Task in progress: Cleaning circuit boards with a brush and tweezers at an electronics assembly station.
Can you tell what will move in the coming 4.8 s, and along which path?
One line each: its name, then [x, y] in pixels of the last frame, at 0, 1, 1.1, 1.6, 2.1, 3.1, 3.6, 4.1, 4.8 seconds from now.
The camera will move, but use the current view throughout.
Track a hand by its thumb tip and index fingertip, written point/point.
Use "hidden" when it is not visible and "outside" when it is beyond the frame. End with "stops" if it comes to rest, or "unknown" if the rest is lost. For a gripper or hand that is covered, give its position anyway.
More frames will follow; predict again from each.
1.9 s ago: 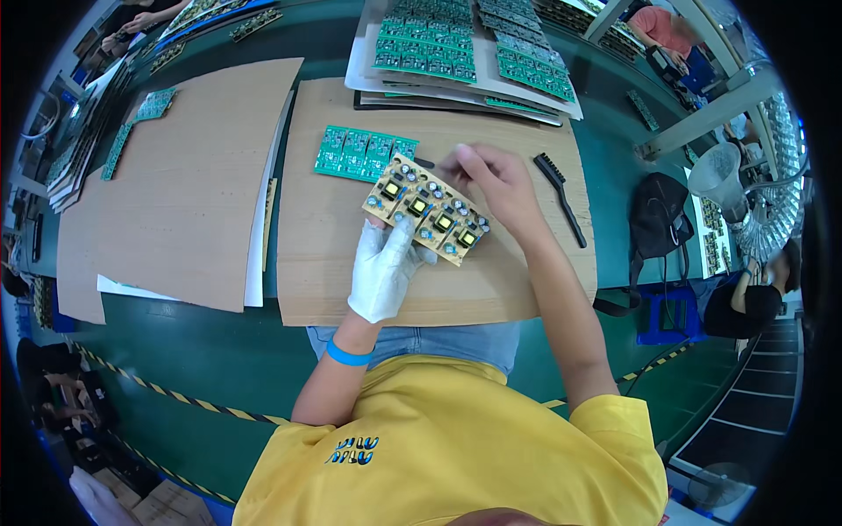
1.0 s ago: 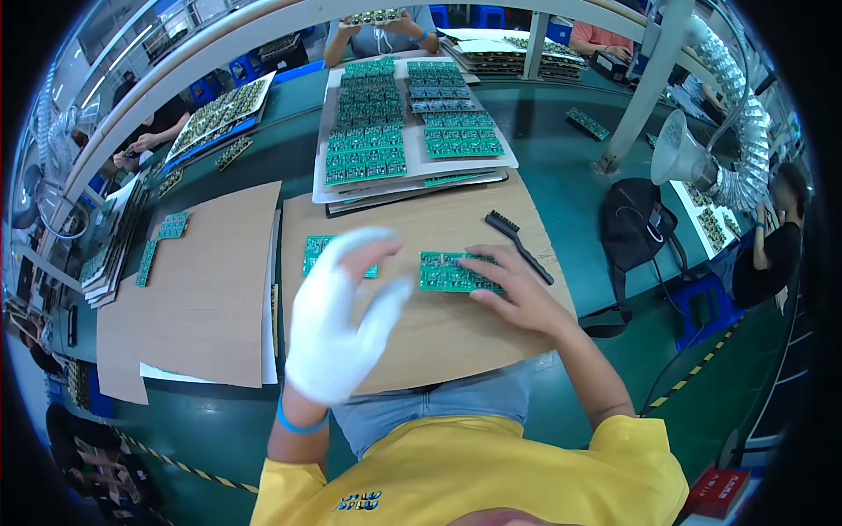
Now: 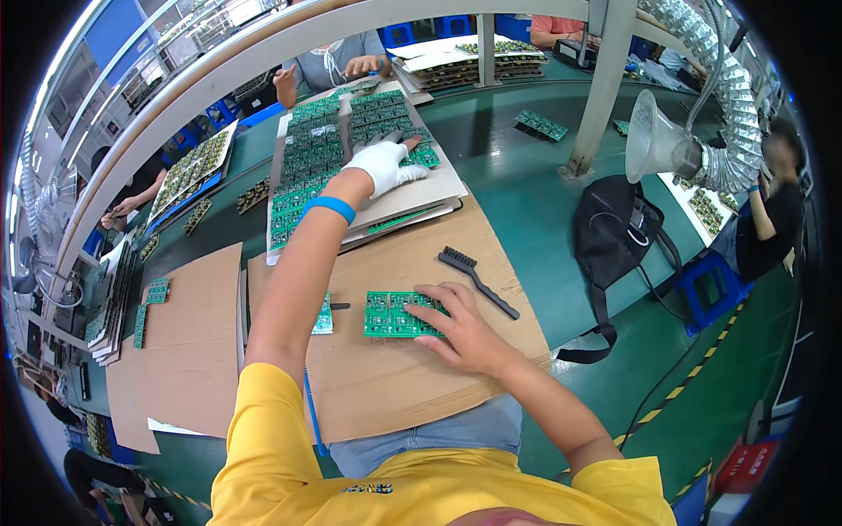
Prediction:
green circuit board panel: [405, 316] [404, 314] [402, 314] [399, 175] [395, 165] stops
green circuit board panel: [318, 314] [318, 314] [318, 314] [318, 314] [334, 305] [399, 191] stops
green circuit board panel: [541, 125] [541, 125] [541, 125] [541, 125] [541, 125] [508, 114] [299, 405] [318, 384] [316, 376]
black brush: [478, 280] [478, 280] [478, 280] [478, 280] [478, 280] [478, 280] [478, 280] [426, 333] [410, 342]
green circuit board panel: [410, 156] [394, 136] [388, 137] [380, 150] [380, 150] [380, 150] hidden hidden hidden
left hand: [426, 173]/[419, 139] [413, 152]/[400, 123] [407, 151]/[393, 123] [273, 333]/[267, 302] [308, 348]/[307, 306] [370, 273]/[348, 219] [332, 427]/[301, 374] [346, 406]/[308, 361] [343, 393]/[302, 357]
right hand: [420, 342]/[411, 308] [419, 335]/[411, 301] [416, 338]/[406, 305] [394, 199]/[380, 176] [464, 191]/[463, 165] [519, 147]/[521, 124] [423, 338]/[438, 306] [378, 364]/[369, 352] [360, 392]/[324, 381]

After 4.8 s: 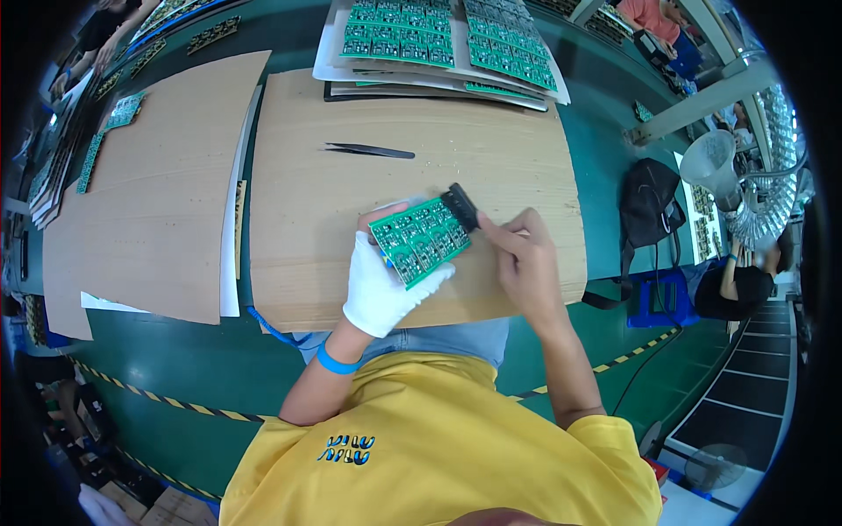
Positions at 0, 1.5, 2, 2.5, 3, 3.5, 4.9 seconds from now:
green circuit board panel: [420, 241] [422, 224] [416, 221] [415, 225] [487, 201] [426, 190] [362, 152]
green circuit board panel: [645, 113] [645, 113] [645, 113] [645, 113] [645, 113] [645, 113] [436, 236]
black brush: [487, 230] [539, 184] stops
metal tweezers: [371, 150] [469, 165] [414, 146] [361, 199] stops
left hand: [449, 273]/[404, 207] [388, 227]/[395, 209] [395, 233]/[400, 208] [407, 265]/[400, 213] [492, 278]/[476, 187] [457, 222]/[388, 124] [491, 290]/[450, 195]
right hand: [485, 276]/[450, 251] [470, 175]/[473, 165] [444, 174]/[430, 146] [435, 276]/[425, 231] [503, 248]/[507, 206] [514, 256]/[532, 207] [474, 315]/[495, 254]

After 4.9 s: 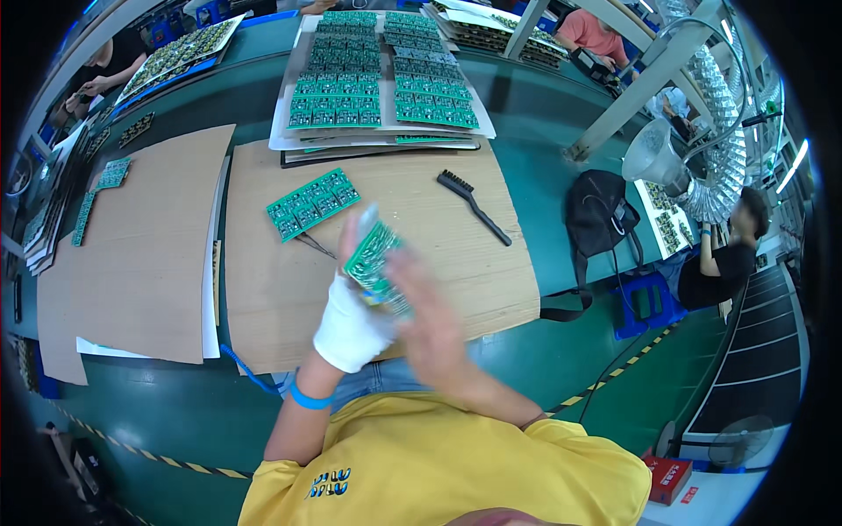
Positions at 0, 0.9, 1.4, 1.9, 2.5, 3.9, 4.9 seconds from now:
green circuit board panel: [379, 267] [366, 280] [365, 281] [361, 281] [356, 284] [384, 253] [394, 273]
black brush: [474, 205] [381, 296] [387, 325] [407, 312] [478, 226] stops
left hand: [413, 300]/[363, 224] [378, 294]/[343, 242] [377, 296]/[335, 247] [378, 306]/[333, 252] [363, 320]/[332, 252] [345, 289]/[353, 253] [369, 124]/[362, 71]
right hand: [388, 317]/[398, 264] [380, 287]/[354, 268] [398, 298]/[365, 282] [408, 310]/[376, 293] [375, 307]/[394, 232] [413, 265]/[409, 251] [400, 305]/[418, 257]

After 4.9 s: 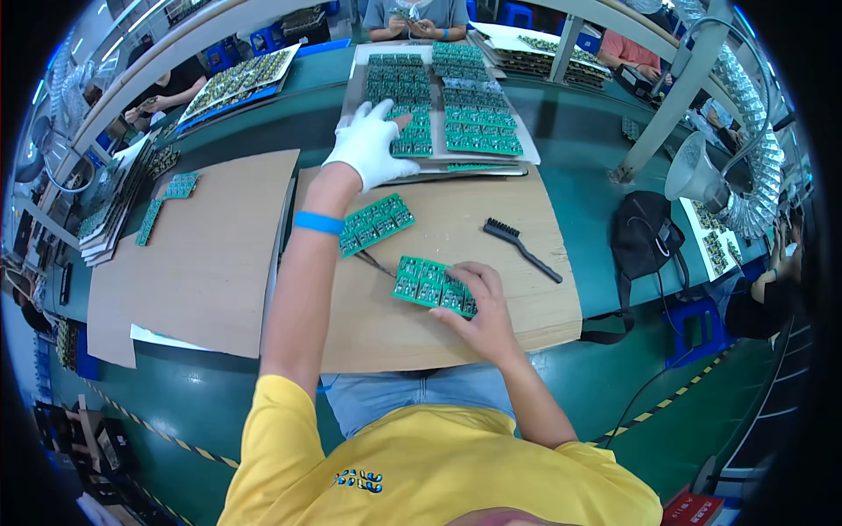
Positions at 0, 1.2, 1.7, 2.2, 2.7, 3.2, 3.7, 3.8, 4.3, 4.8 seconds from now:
green circuit board panel: [371, 225] [371, 225] [371, 225] [377, 222] [377, 222] [375, 218] [370, 208] [379, 206] [378, 203] [381, 215]
green circuit board panel: [437, 287] [428, 289] [399, 141] [393, 135] stops
green circuit board panel: [393, 142] [398, 109] stops
left hand: [410, 158]/[401, 113] [424, 129]/[412, 91] [349, 207]/[324, 193] [380, 247]/[355, 203] [377, 239]/[354, 201] [372, 235]/[351, 207] [366, 227]/[345, 189] [374, 225]/[356, 186] [375, 223]/[358, 178] [377, 236]/[360, 185]
right hand: [437, 312]/[454, 271] [439, 314]/[451, 268] [402, 159]/[400, 128] [546, 437]/[540, 426] [521, 371]/[542, 358] [465, 352]/[495, 346] [422, 319]/[468, 314] [429, 307]/[474, 308] [402, 318]/[418, 312] [393, 221]/[388, 161]

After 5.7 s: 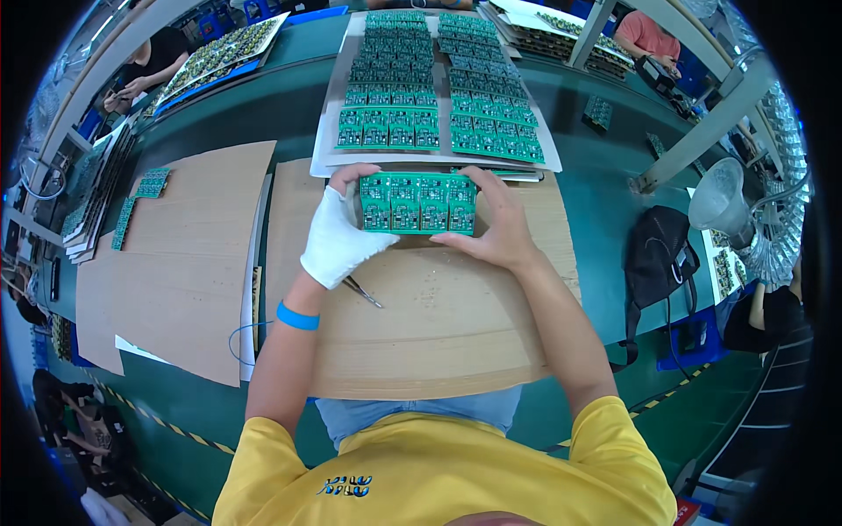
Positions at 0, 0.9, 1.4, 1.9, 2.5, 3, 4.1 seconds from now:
green circuit board panel: [417, 204] [348, 217] [348, 209] [347, 201] [342, 211] stops
green circuit board panel: [597, 113] [597, 113] [597, 113] [562, 100] [552, 136] [267, 430] [304, 405]
black brush: [527, 271] [527, 271] [527, 271] [527, 271] [527, 271] [527, 275] [525, 288]
left hand: [402, 238]/[373, 167] [337, 242]/[335, 194] [337, 234]/[334, 186] [331, 225]/[325, 185] [349, 241]/[339, 204] [331, 426]/[324, 324] [328, 385]/[325, 335]
right hand: [437, 244]/[461, 171] [425, 248]/[429, 203] [459, 218]/[460, 213] [552, 111]/[566, 103] [580, 181]/[571, 156] [489, 326]/[513, 298] [508, 326]/[511, 307]

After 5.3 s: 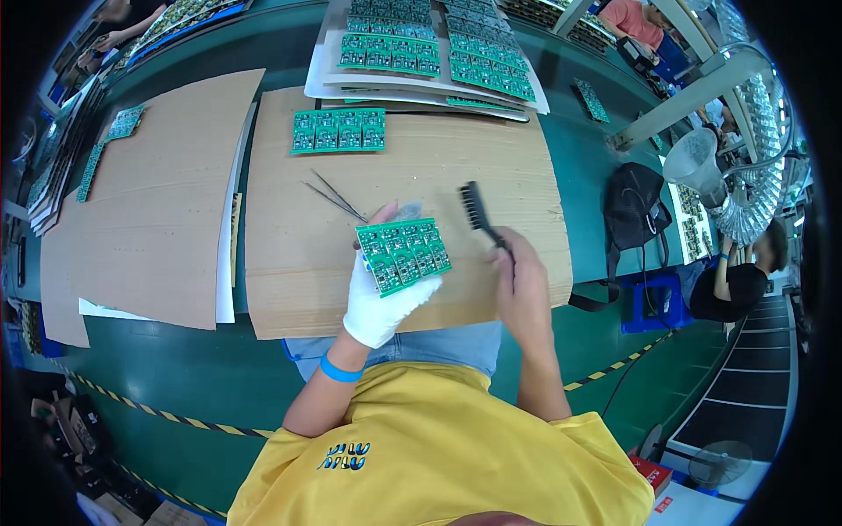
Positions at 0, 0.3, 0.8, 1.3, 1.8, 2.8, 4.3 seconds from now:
green circuit board panel: [403, 254] [407, 251] [404, 242] [407, 250] [406, 250] [428, 235] [433, 131]
black brush: [497, 239] [468, 252] [475, 248] [478, 251] [500, 252] [501, 244] [501, 244]
metal tweezers: [338, 199] [338, 199] [338, 199] [338, 199] [338, 199] [338, 199] [350, 215]
left hand: [444, 287]/[398, 207] [445, 282]/[407, 216] [446, 274]/[404, 210] [442, 279]/[403, 218] [446, 278]/[401, 211] [395, 241]/[410, 234] [374, 261]/[371, 252]
right hand: [504, 255]/[496, 227] [487, 271]/[460, 239] [489, 283]/[460, 244] [483, 290]/[448, 258] [511, 275]/[492, 246] [472, 231]/[432, 224] [558, 109]/[560, 101]

